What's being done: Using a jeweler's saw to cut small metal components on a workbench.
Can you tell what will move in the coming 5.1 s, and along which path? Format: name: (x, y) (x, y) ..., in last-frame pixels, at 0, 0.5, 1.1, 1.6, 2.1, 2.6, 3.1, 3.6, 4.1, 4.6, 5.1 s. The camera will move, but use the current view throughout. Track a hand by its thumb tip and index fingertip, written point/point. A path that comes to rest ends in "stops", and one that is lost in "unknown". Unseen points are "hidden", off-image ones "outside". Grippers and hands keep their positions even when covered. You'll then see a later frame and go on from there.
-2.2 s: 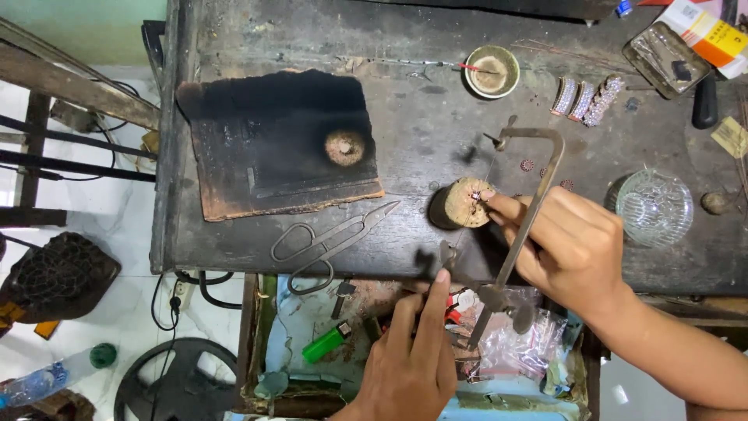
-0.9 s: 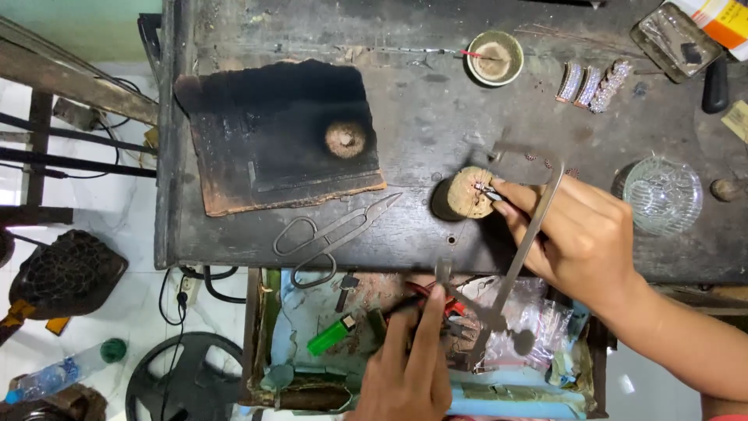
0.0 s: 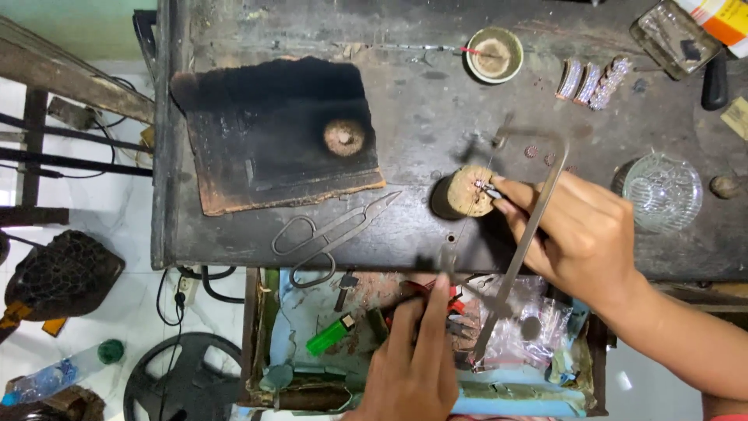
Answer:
jeweler's saw: (526, 237) (532, 233) (519, 238) (518, 236) (536, 223) (525, 225) (429, 224) (404, 219) (402, 218) (391, 220) (328, 161)
small red-handled pliers: (499, 195) (499, 196) (499, 195) (500, 196) (495, 195) (497, 195) (497, 197) (496, 195) (496, 196) (497, 196) (541, 300)
small round metal jewelry component: (478, 184) (479, 184) (478, 183) (478, 183) (478, 183) (479, 183) (478, 182) (477, 182) (479, 184) (479, 183) (485, 281)
left hand: (438, 328)/(445, 277) (441, 327)/(449, 279) (435, 325)/(443, 274) (431, 330)/(443, 286) (437, 315)/(455, 267) (445, 323)/(450, 270) (435, 321)/(431, 283) (430, 325)/(430, 286) (430, 323)/(432, 284) (421, 336)/(419, 299) (452, 305)/(440, 266)
right hand: (500, 204)/(503, 189) (501, 204)/(503, 188) (502, 201)/(504, 189) (503, 200)/(501, 185) (513, 201)/(497, 184) (504, 202)/(495, 182) (500, 197)/(497, 181) (501, 199)/(498, 183) (500, 199)/(498, 186) (500, 198)/(498, 184) (501, 301)/(503, 278)

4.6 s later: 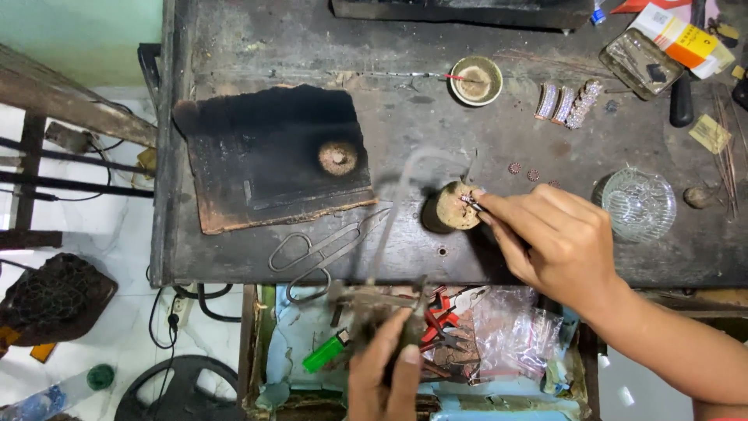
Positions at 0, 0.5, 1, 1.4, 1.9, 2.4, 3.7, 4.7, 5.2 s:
jeweler's saw: (385, 236) (324, 180) (305, 189) (294, 185) (322, 199) (519, 231) (511, 223) (526, 223) (521, 216)
small red-handled pliers: (483, 210) (526, 307) (500, 330) (488, 327) (516, 262) (486, 212) (487, 213) (489, 214) (482, 211)
small round metal jewelry component: (465, 199) (473, 291) (442, 312) (432, 304) (470, 244) (467, 199) stops
left hand: (416, 348)/(413, 312) (443, 315)/(431, 278) (439, 317)/(415, 284) (431, 311)/(407, 276) (388, 338)/(381, 294) (434, 327)/(437, 279) (436, 315)/(442, 266) (447, 319)/(451, 268) (448, 322)/(449, 266)
right hand: (485, 212)/(483, 200) (489, 309)/(490, 287) (473, 333)/(462, 313) (461, 329)/(447, 306) (494, 263)/(491, 237) (488, 219)/(485, 211) (487, 216)/(484, 204) (495, 216)/(485, 204) (498, 216)/(480, 204)

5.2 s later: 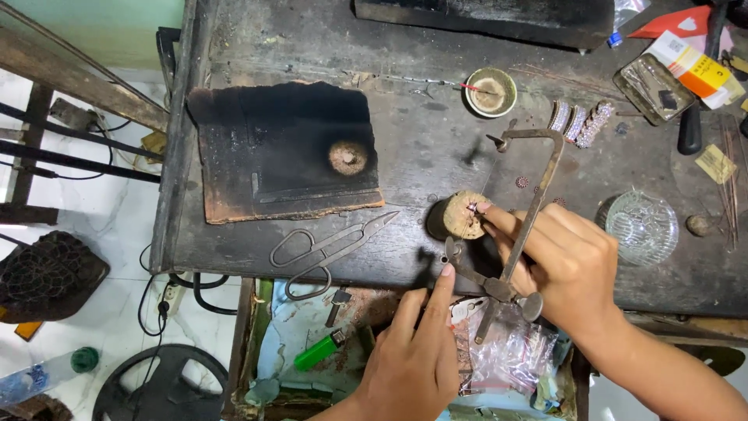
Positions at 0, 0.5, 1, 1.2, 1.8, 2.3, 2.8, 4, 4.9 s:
jeweler's saw: (526, 227) (524, 232) (526, 231) (518, 246) (518, 246) (510, 268) (520, 243) (516, 258) (509, 256)
left hand: (445, 326)/(450, 271) (444, 328)/(449, 274) (446, 329)/(448, 270) (438, 339)/(445, 286) (436, 337)/(439, 283) (425, 356)/(434, 308) (440, 336)/(443, 281) (433, 344)/(441, 293) (430, 346)/(436, 294)

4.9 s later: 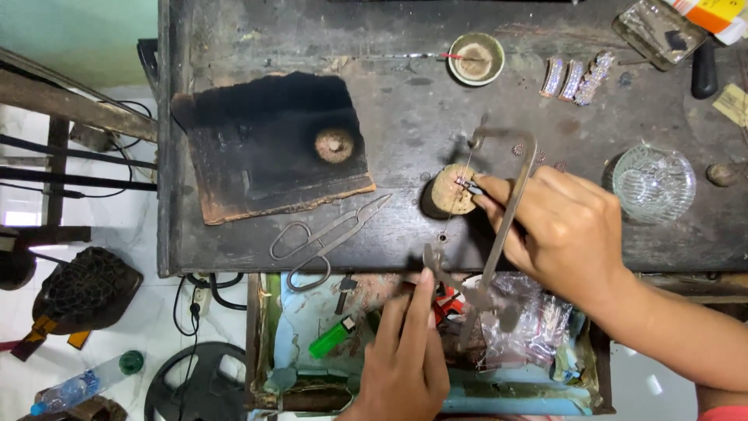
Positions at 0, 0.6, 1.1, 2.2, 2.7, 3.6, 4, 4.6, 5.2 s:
jeweler's saw: (504, 229) (462, 222) (408, 216) (362, 214) (325, 122) (273, 149) (278, 165) (265, 167) (292, 153)
small red-handled pliers: (480, 193) (480, 193) (479, 192) (482, 191) (512, 291) (502, 300) (495, 292) (517, 268) outside
small round metal jewelry component: (459, 181) (459, 182) (460, 180) (461, 180) (473, 280) (458, 294) (457, 295) (447, 291) (442, 278)
left hand: (430, 327)/(432, 275) (426, 318)/(423, 271) (423, 315)/(419, 276) (398, 326)/(408, 293) (445, 297)/(417, 239) (447, 304)/(408, 267) (453, 302)/(411, 279) (435, 299)/(401, 268) (436, 288)/(404, 252)
right hand: (481, 198)/(483, 184) (483, 193)/(484, 183) (479, 195)/(483, 184) (483, 192)/(484, 180) (507, 292)/(499, 267) (477, 292)/(481, 272) (469, 289)/(469, 265) (485, 266)/(483, 246) outside

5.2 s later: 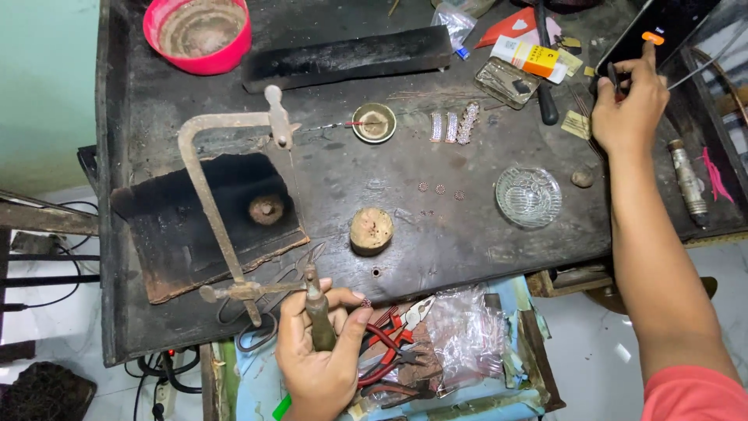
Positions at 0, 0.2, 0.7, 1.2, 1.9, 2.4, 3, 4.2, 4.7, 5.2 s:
jeweler's saw: (215, 220) (218, 216) (245, 202) (257, 206) (216, 225) (183, 233) (208, 235) (262, 221) (276, 234) (235, 222)
small red-handled pliers: (612, 80) (616, 75) (441, 276) (378, 310) (392, 301) (392, 311) (393, 314) (395, 314) (396, 316) (411, 263)
small round metal jewelry component: (366, 303) (365, 302) (358, 304) (350, 306) (362, 304) (345, 304) (354, 304) (357, 303) (360, 306) (373, 247)
left hand: (363, 313)/(329, 287) (362, 312)/(329, 285) (357, 315)/(331, 280) (344, 310)/(334, 273) (351, 315)/(323, 308) (339, 313)/(309, 310) (346, 312)/(318, 305) (354, 310)/(329, 306) (356, 312)/(330, 307) (309, 357)/(301, 320)
right hand: (609, 82)/(614, 73) (610, 79)/(617, 69) (413, 273)/(412, 257) (351, 313)/(350, 298) (370, 307)/(372, 294) (372, 316)/(362, 289) (373, 318)/(361, 288) (373, 319)/(375, 305) (373, 323)/(374, 311) (394, 256)/(390, 239)

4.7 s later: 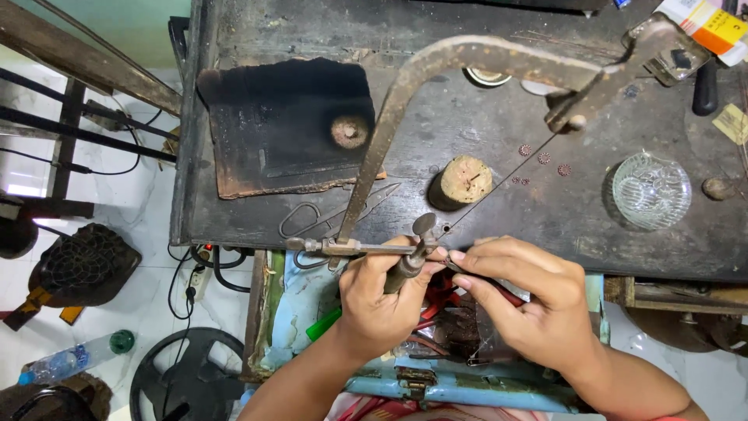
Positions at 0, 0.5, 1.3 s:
jeweler's saw: (374, 158) (348, 132) (519, 191)
small red-handled pliers: (486, 281) (520, 230) (484, 180)
small round metal jewelry component: (446, 260) (478, 201) (469, 169)
left hand: (438, 264)/(415, 251) (397, 297)/(392, 257) (441, 295)/(444, 241)
right hand: (457, 280)/(461, 269) (501, 217)/(502, 197) (489, 192)/(487, 176)

